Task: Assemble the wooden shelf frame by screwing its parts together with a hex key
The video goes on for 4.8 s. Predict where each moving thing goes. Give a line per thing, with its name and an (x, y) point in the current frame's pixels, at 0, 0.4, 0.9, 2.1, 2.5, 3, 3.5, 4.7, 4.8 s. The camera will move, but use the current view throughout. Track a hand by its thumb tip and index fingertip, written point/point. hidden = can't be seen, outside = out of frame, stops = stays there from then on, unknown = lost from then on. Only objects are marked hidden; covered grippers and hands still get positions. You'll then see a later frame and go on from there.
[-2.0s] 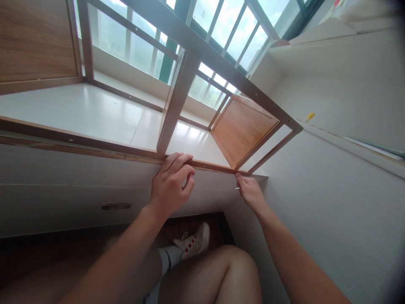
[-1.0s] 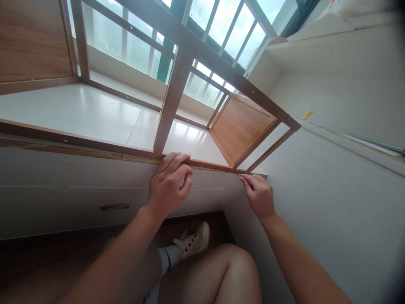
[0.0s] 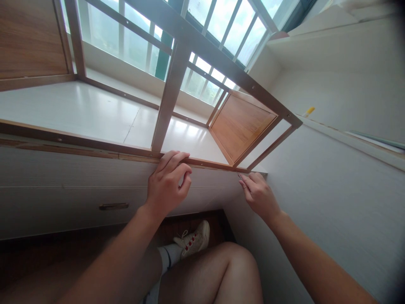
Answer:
right hand: (241, 182)/(237, 176) (241, 182)/(237, 175) (239, 180)/(240, 184) (238, 175)/(242, 182) (237, 174)/(241, 182) (235, 171)/(235, 183) (235, 172)/(236, 184) (237, 169)/(242, 185) (239, 170)/(241, 185)

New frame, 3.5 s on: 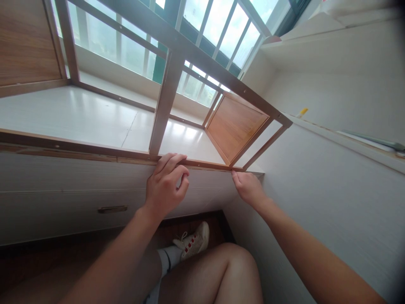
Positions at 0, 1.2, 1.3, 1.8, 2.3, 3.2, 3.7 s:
right hand: (233, 172)/(233, 184) (234, 170)/(239, 185) (235, 170)/(238, 185) (237, 170)/(239, 186) (233, 172)/(242, 185) stops

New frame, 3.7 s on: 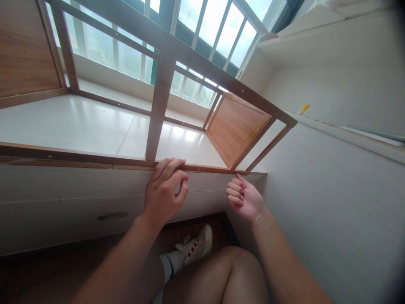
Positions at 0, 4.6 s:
wooden shelf frame: (160, 107) (181, 113)
left hand: (183, 179)/(188, 182) (138, 156)/(143, 160)
right hand: (236, 176)/(245, 189) (228, 235)/(221, 230)

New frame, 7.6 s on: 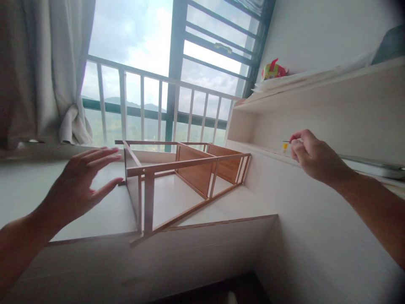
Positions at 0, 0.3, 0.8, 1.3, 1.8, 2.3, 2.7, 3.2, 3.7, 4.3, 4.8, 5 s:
wooden shelf frame: (192, 177) (190, 180) (196, 176) (196, 179) (195, 178) (193, 179) (190, 179) (185, 180) stops
small metal hex key: (287, 141) (222, 186) (166, 163) (153, 173) hidden hidden hidden hidden (150, 177) hidden hidden hidden
left hand: (128, 181)/(129, 159) (136, 177)/(146, 164) (140, 172)/(150, 171) (145, 171)/(148, 171) (149, 172)/(149, 171) (148, 172)/(149, 170) (146, 174)/(149, 171) (130, 169)/(149, 171) (142, 175)/(150, 173) stops
right hand: (293, 143)/(289, 143) (227, 187)/(224, 188) (173, 163)/(170, 164) (160, 176)/(156, 174) (159, 174)/(153, 173) (152, 176)/(152, 172) (152, 174)/(149, 172) (153, 177)/(150, 177) (152, 181)/(154, 177) (149, 177)/(150, 173) (141, 178)/(154, 177) (143, 178)/(156, 170)

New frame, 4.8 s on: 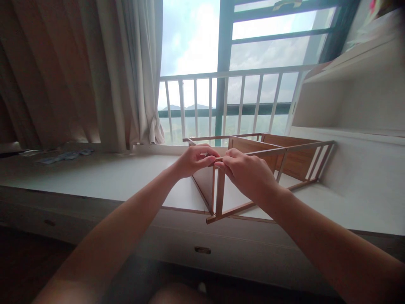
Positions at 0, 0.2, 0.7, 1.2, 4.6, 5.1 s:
wooden shelf frame: (258, 168) (259, 168) (259, 168) (259, 168) (236, 179) (233, 172)
small metal hex key: hidden hidden hidden hidden (257, 238) (231, 164)
left hand: (218, 160)/(221, 159) (218, 160)/(221, 159) (218, 159)/(220, 158) (218, 159)/(220, 159) (237, 242)/(242, 256) (209, 204)/(213, 199)
right hand: (218, 163)/(224, 164) (218, 164)/(225, 158) (214, 164)/(221, 160) (221, 162)/(220, 159) (274, 242)/(271, 248) (242, 173)/(246, 175)

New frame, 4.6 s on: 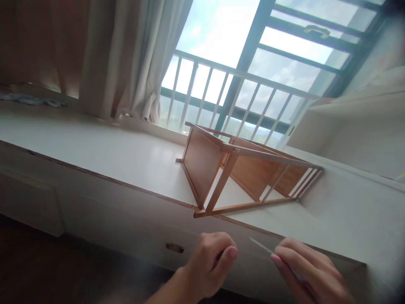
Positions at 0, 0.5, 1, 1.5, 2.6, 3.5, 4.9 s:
wooden shelf frame: (247, 175) (241, 167) stops
small metal hex key: (262, 246) (252, 154) (248, 150) stops
left hand: (235, 246)/(233, 264) (207, 196)/(212, 191) (211, 200)/(216, 197) stops
right hand: (284, 254)/(280, 261) (266, 166)/(268, 170) (260, 159)/(263, 162) (257, 156)/(270, 167) (260, 155)/(271, 171) (261, 161)/(264, 165) (259, 157)/(268, 164)

